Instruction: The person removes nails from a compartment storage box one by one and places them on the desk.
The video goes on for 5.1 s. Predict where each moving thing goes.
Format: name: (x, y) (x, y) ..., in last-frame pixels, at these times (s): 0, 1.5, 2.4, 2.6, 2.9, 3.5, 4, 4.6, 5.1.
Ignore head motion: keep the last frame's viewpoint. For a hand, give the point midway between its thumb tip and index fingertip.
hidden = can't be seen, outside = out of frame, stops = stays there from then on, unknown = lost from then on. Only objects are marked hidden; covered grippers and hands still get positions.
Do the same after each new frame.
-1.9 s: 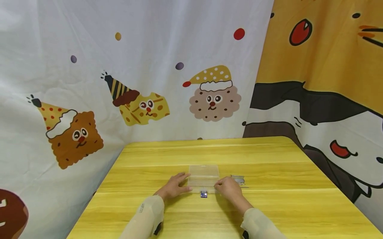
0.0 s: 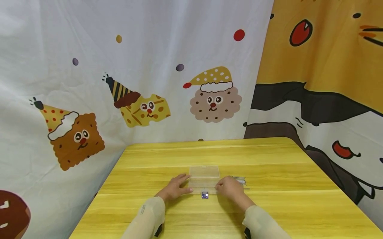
small metal nail: hidden hidden hidden hidden hidden hidden hidden (225, 175) (234, 185)
right hand: (217, 189) (219, 189) (217, 190) (217, 190) (218, 189) (215, 189) (215, 188) (222, 178) (231, 188)

